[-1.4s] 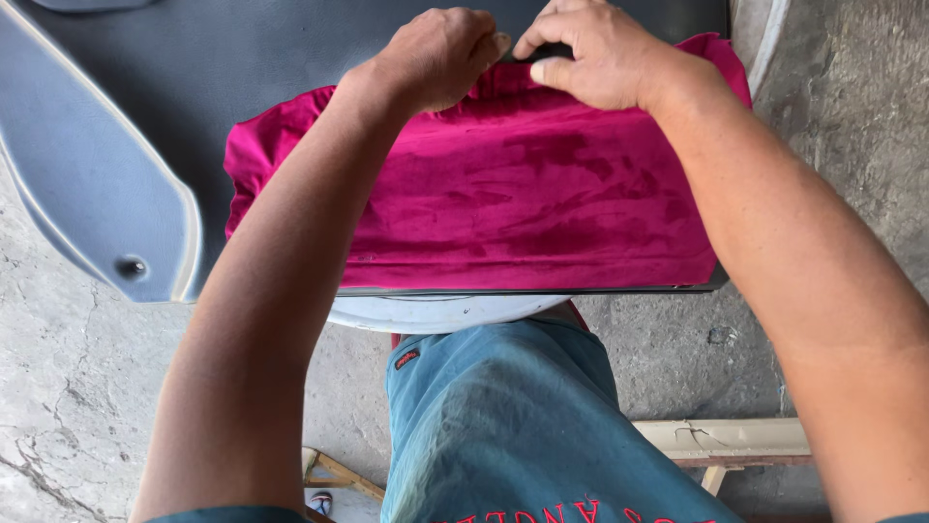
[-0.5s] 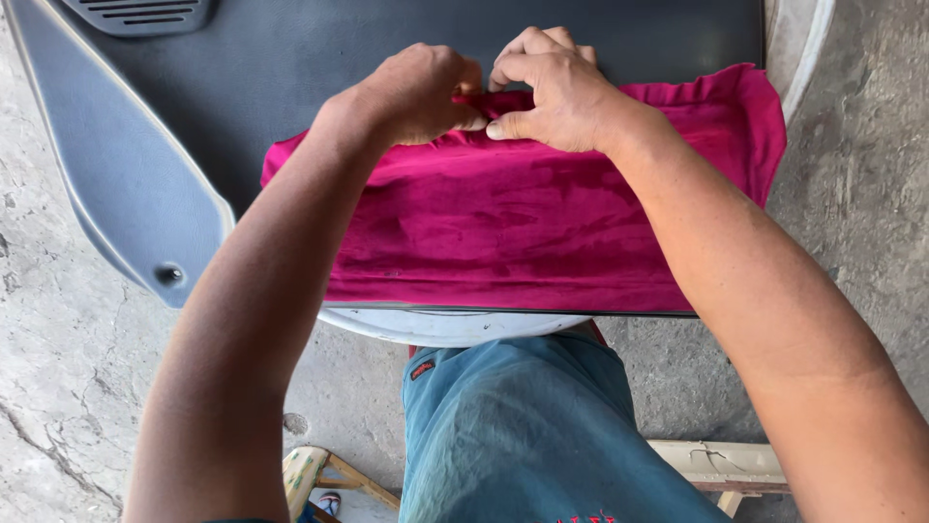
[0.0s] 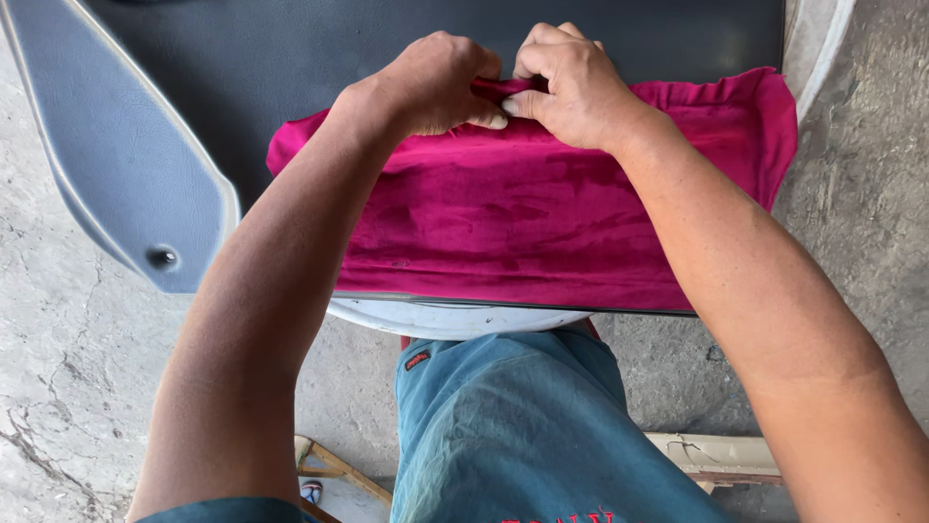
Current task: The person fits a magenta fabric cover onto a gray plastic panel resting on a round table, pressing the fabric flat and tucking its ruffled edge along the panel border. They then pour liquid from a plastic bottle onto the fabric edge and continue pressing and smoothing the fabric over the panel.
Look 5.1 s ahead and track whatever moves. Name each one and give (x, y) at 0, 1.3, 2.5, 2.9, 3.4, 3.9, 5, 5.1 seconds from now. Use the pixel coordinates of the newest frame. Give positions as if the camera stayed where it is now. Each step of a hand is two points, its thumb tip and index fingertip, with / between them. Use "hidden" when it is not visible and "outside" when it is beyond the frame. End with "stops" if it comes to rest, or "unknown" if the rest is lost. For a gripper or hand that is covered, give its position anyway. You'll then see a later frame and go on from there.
left hand: (499, 127)/(477, 105) (516, 70)/(506, 59) (487, 93)/(451, 83) (488, 85)/(457, 84) (486, 83)/(458, 83) (478, 85)/(440, 87) (417, 104)/(397, 92) (420, 98)/(395, 95)
right hand: (503, 110)/(523, 89) (477, 119)/(513, 58) (462, 154)/(450, 111) (454, 159)/(442, 120) (516, 153)/(515, 113) (433, 160)/(428, 123) stops

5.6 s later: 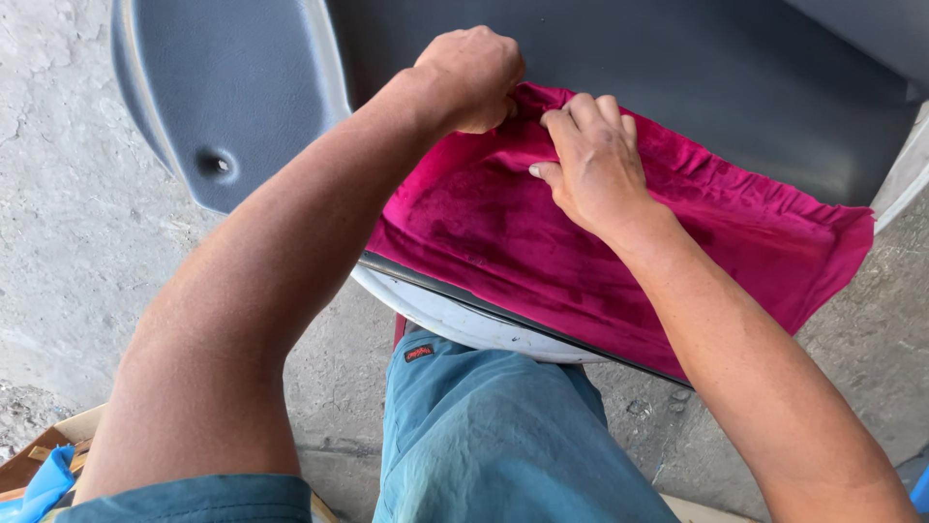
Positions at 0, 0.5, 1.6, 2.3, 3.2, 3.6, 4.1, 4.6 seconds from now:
magenta velvet fabric: (595, 232) (590, 232) (592, 240) (587, 242) (590, 243) (593, 243) (607, 244) (616, 243)
left hand: (507, 112)/(501, 97) (516, 103)/(498, 92) (503, 102)/(482, 87) (470, 102)/(466, 88) (485, 161)/(469, 115) (489, 154)/(481, 124) (464, 141)/(456, 138) (463, 138)/(463, 132)
right hand: (537, 169)/(544, 122) (525, 170)/(527, 118) (499, 173)/(503, 111) (494, 180)/(495, 119) (497, 171)/(480, 116) (512, 165)/(497, 132) (454, 302)/(454, 247) (466, 318)/(475, 257)

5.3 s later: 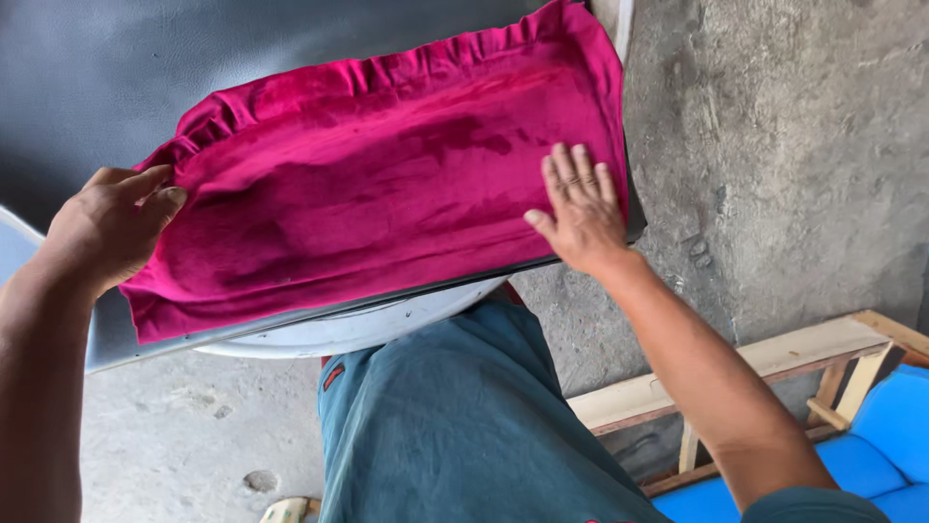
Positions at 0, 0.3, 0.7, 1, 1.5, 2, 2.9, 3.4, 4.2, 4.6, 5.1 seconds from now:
magenta velvet fabric: (399, 177) (394, 170) (399, 177) (395, 171) (402, 175) (386, 168) (373, 168) (377, 168) (388, 173) (399, 173) (397, 174)
left hand: (180, 195)/(170, 174) (240, 211)/(245, 171) (412, 211)/(418, 162) (375, 221)/(366, 165) (413, 246)/(388, 195) (401, 203)/(374, 150) (402, 198)/(378, 145) (402, 201)/(375, 149) (376, 158)/(369, 98) (370, 142)/(362, 78) (369, 147)/(359, 86)
right hand: (526, 212)/(547, 152) (494, 222)/(522, 168) (467, 187)/(471, 129) (529, 161)/(563, 97) (462, 191)/(486, 128) (394, 155)/(385, 103) (359, 114)/(337, 22) (374, 148)/(332, 106) (424, 115)/(393, 79) (405, 118)/(382, 80) (382, 125)/(380, 83)

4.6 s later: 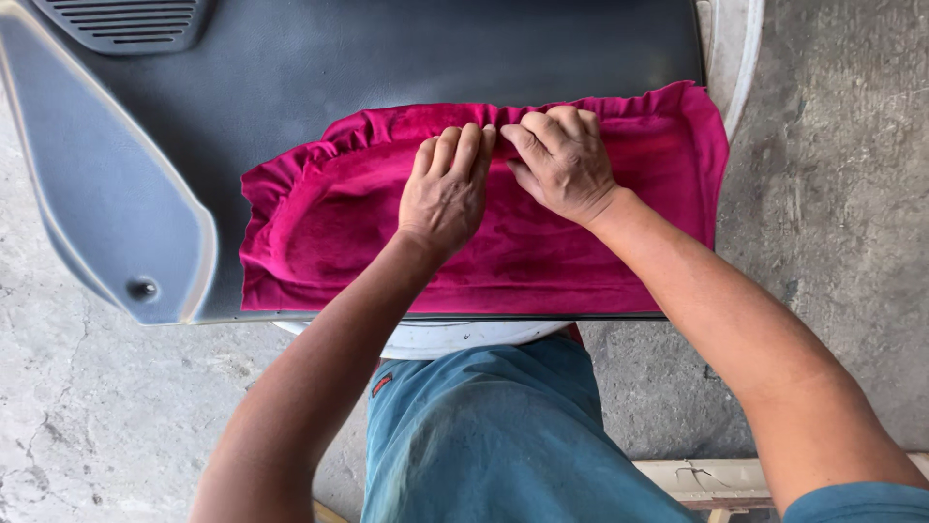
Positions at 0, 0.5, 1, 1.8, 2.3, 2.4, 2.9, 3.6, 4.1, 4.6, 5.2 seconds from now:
magenta velvet fabric: (496, 211) (496, 212) (492, 213) (490, 213) (489, 217) (482, 217) (497, 220) (432, 144) (449, 184) (490, 215) (470, 220)
left hand: (476, 178)/(486, 122) (477, 182)/(483, 129) (470, 177)/(478, 126) (456, 172)/(470, 120) (387, 198)/(367, 147) (375, 204)/(349, 152) (363, 189)/(335, 159) (342, 185)/(323, 146) (326, 180)/(304, 149) (342, 183)/(319, 163) (342, 220)/(291, 189)
right hand: (513, 163)/(505, 128) (492, 165)/(502, 130) (531, 174)/(549, 132) (536, 182)/(555, 131) (429, 189)/(410, 144) (401, 201)/(368, 158) (365, 195)/(337, 145) (344, 176)/(321, 144) (301, 141)/(300, 110) (306, 136)/(313, 123) (326, 153)/(329, 139)

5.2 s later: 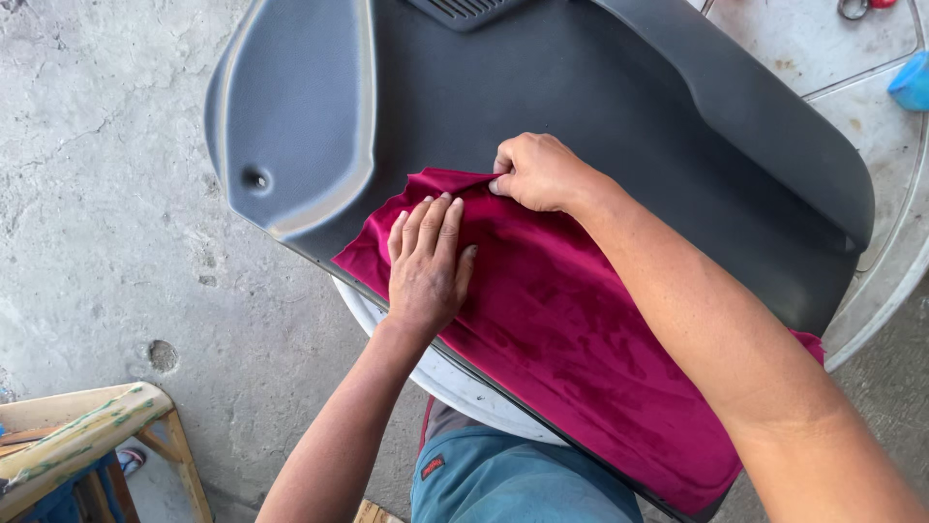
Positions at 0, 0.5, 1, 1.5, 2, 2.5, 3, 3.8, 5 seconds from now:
left hand: (470, 250)/(455, 200) (464, 191)/(461, 133) (449, 222)/(461, 215) (476, 169)/(486, 155) (494, 143)/(501, 140) (495, 181)/(491, 171) (494, 197)/(483, 175) (493, 190)/(488, 168) (486, 182)/(468, 171)
right hand: (494, 187)/(500, 176) (497, 194)/(493, 185) (513, 215)/(509, 201) (500, 197)/(504, 186) (512, 171)/(512, 171) (493, 195)/(499, 160) (504, 191)/(516, 180) (494, 237)/(494, 191) (501, 238)/(484, 191)

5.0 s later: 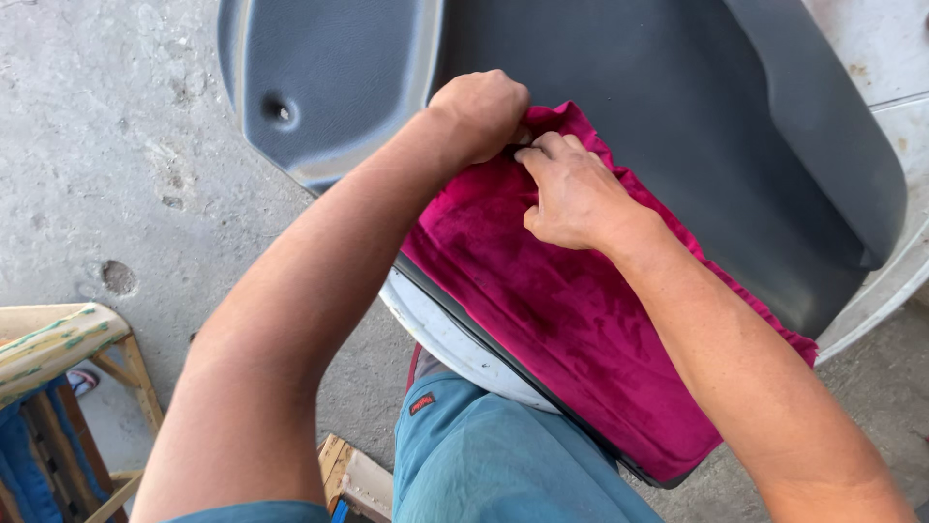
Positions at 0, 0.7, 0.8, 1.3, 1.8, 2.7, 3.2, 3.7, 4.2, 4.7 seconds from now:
magenta velvet fabric: (592, 298) (592, 288) (590, 288) (594, 287) (609, 294) (612, 307) (612, 320) (616, 322) (624, 327) (605, 315)
left hand: (525, 143)/(505, 127) (492, 138)/(495, 130) (496, 118)/(499, 99) (502, 197)/(493, 163) (482, 196)/(483, 174) (555, 245)/(569, 200) (551, 238)/(568, 170) (535, 233)/(556, 165) (601, 312)/(638, 272) (565, 247)/(601, 204)
right hand: (535, 207)/(523, 153) (540, 198)/(511, 153) (540, 190)/(510, 147) (553, 193)/(510, 149) (572, 143)/(520, 121) (628, 263)/(638, 234) (673, 320)/(702, 292) (717, 368)/(760, 350) (677, 351)/(709, 331) (637, 283)/(656, 250)

